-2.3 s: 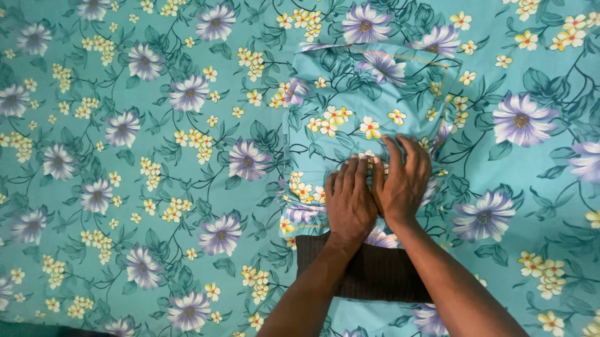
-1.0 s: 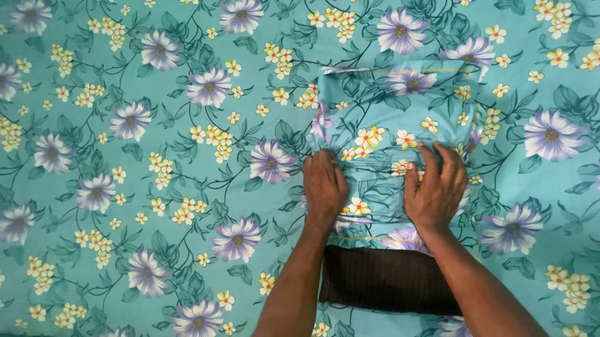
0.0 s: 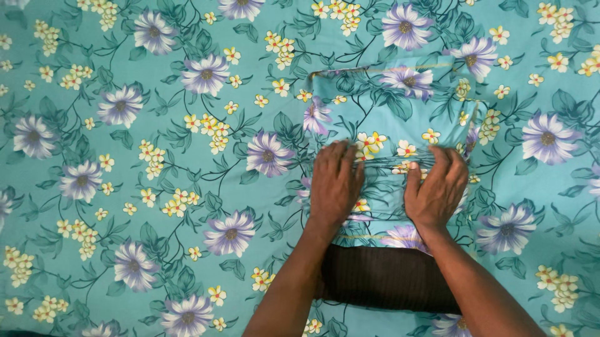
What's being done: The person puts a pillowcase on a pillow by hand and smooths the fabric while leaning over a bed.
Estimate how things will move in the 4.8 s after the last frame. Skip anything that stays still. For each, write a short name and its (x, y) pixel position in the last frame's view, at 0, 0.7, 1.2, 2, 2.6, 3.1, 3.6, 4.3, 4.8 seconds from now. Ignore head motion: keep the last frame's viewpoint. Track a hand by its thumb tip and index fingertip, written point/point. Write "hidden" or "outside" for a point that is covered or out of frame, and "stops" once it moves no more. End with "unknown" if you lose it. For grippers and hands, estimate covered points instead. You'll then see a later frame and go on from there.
teal floral pillowcase: (389, 150) (397, 150) (409, 143) (393, 141) (393, 137) (397, 145) (401, 157) (394, 164) (394, 171)
dark brown pillow: (386, 274) (395, 274) (406, 273) (409, 276) (409, 272) (423, 278) (394, 278) (392, 284) (399, 289)
left hand: (362, 165)/(353, 145) (378, 162)/(371, 160) (393, 158)/(391, 148) (489, 128)/(487, 124) (489, 128)/(482, 129) (470, 154)/(474, 137) (327, 155)/(326, 143) (327, 182)/(330, 176) (359, 218)/(319, 190)
right hand: (413, 164)/(433, 146) (416, 163)/(432, 143) (424, 156)/(437, 152) (423, 161)/(423, 156) (427, 167)/(467, 152) (425, 165)/(464, 147) (422, 167)/(458, 144) (415, 169)/(450, 148) (406, 183)/(441, 153)

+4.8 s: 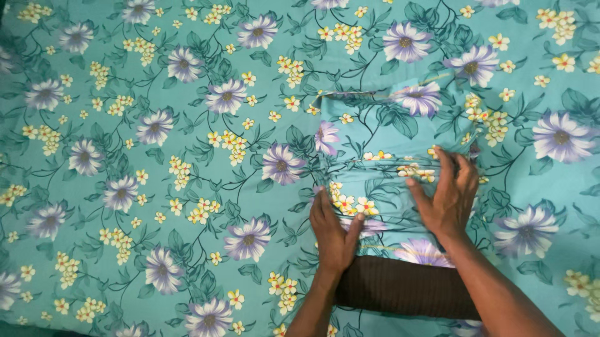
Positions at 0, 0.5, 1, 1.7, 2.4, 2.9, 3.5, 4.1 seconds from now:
teal floral pillowcase: (394, 168) (387, 177) (364, 171) (390, 105) (393, 102) (394, 101) (395, 109) (399, 111)
dark brown pillow: (403, 285) (394, 297) (359, 297) (386, 231) (400, 228) (382, 219) (387, 227) (391, 223)
left hand: (362, 216)/(323, 189) (351, 220)/(331, 196) (350, 214)/(328, 171) (431, 203)/(408, 159) (419, 178)/(424, 158) (423, 181)/(427, 166) (427, 184)/(418, 175) (348, 176)/(345, 159)
right hand: (406, 181)/(439, 150) (408, 212)/(459, 176) (399, 190)/(431, 169) (431, 183)/(413, 183) (444, 185)/(447, 180) (445, 184)/(451, 180) (425, 191)/(434, 189) (414, 191)/(409, 177)

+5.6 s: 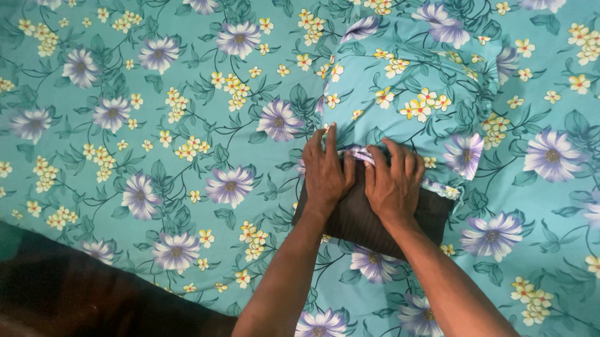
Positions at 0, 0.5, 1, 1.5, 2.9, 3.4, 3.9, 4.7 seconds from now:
dark brown pillow: (366, 213) (365, 211) (362, 217) (368, 215) (379, 219) stops
left hand: (348, 153)/(333, 130) (344, 155)/(346, 141) (357, 150)/(346, 158) (374, 164)/(381, 137) (413, 163)/(402, 158) (414, 172)/(421, 138) (412, 166)/(412, 156) (410, 153)/(404, 131)
right hand: (367, 162)/(372, 146) (368, 162)/(374, 145) (371, 163)/(375, 157) (380, 164)/(391, 141) (422, 171)/(428, 163) (429, 173)/(436, 161) (424, 169)/(430, 165) (406, 175)/(427, 157)

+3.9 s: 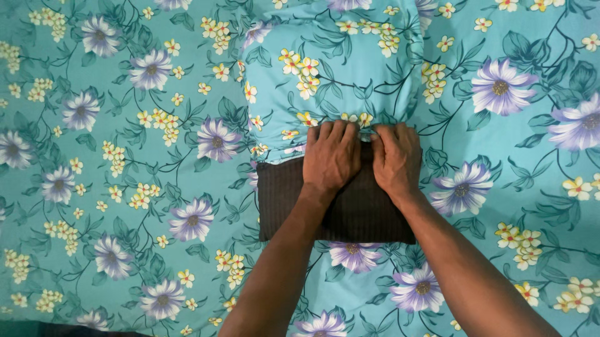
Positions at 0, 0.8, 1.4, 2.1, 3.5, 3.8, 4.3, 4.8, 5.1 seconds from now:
teal floral pillowcase: (333, 77) (334, 77) (335, 80) (327, 67) (328, 71) (332, 68) (328, 71) (319, 73) (326, 68)
dark brown pillow: (345, 204) (343, 202) (337, 196) (331, 196) (330, 200) (334, 198) (332, 198) (328, 195) (341, 192)
left hand: (357, 138)/(354, 129) (348, 127)/(334, 107) (291, 155)/(273, 126) (281, 136)/(279, 135) (291, 147)/(289, 134) (299, 141)/(291, 138) (290, 144)/(282, 125) (315, 154)/(296, 121) (341, 134)/(334, 99)
right hand: (373, 137)/(377, 131) (356, 149)/(369, 125) (357, 154)/(356, 136) (295, 139)/(289, 119) (304, 140)/(306, 131) (305, 139)/(312, 139) (297, 148)/(298, 125) (322, 144)/(320, 116) (368, 138)/(371, 103)

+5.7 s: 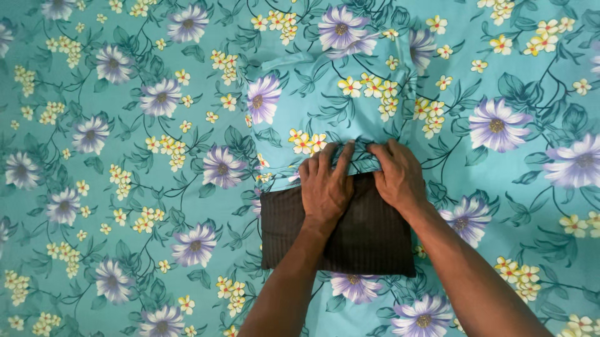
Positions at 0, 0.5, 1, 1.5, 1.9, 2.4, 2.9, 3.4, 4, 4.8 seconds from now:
teal floral pillowcase: (330, 108) (342, 111) (344, 107) (343, 109) (345, 117) (345, 118) (347, 119) (340, 113) (351, 113) (353, 122)
left hand: (346, 171)/(350, 143) (364, 179)/(352, 152) (366, 178)/(349, 153) (363, 177)/(345, 147) (282, 162)/(273, 142) (272, 152)/(276, 145) (297, 146)/(286, 135) (385, 175)/(374, 135) (381, 173)/(367, 142) (375, 167)/(366, 144)
right hand: (379, 167)/(372, 148) (373, 168)/(379, 161) (375, 180)/(383, 164) (371, 183)/(378, 149) (402, 154)/(410, 132) (387, 143)/(426, 117) (434, 141)/(430, 143) (417, 159)/(416, 163) (419, 148)/(426, 133) (416, 165)/(413, 163)

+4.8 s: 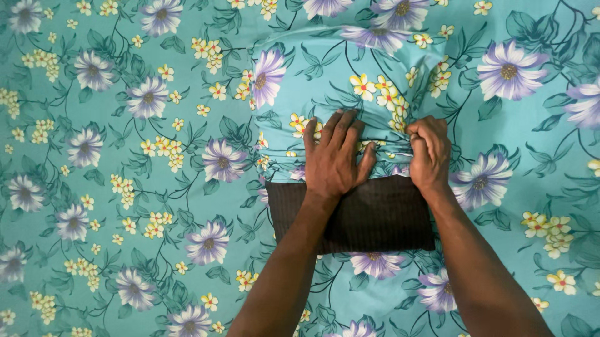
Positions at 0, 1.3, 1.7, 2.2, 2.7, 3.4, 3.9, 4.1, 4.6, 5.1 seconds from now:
teal floral pillowcase: (342, 101) (339, 105) (339, 107) (334, 105) (340, 104) (258, 80) (327, 77) (337, 76) (335, 85) (331, 84)
dark brown pillow: (356, 215) (358, 218) (353, 219) (356, 216) (349, 219) (289, 261) (375, 172) (374, 177) (366, 186) (358, 183)
left hand: (372, 144)/(359, 122) (370, 142)/(354, 159) (333, 162)/(325, 146) (315, 152)/(311, 148) (295, 163)/(289, 154) (282, 176)/(244, 154) (311, 152)/(301, 140) (313, 159)/(288, 134) (296, 150)/(288, 136) (305, 156)/(284, 137)
right hand: (414, 136)/(410, 135) (381, 143)/(391, 126) (385, 145)/(397, 132) (386, 139)/(401, 126) (387, 153)/(418, 127) (328, 128)/(311, 123) (459, 138)/(417, 131) (438, 171)/(412, 161) (487, 140)/(489, 128) (379, 119)/(385, 111)

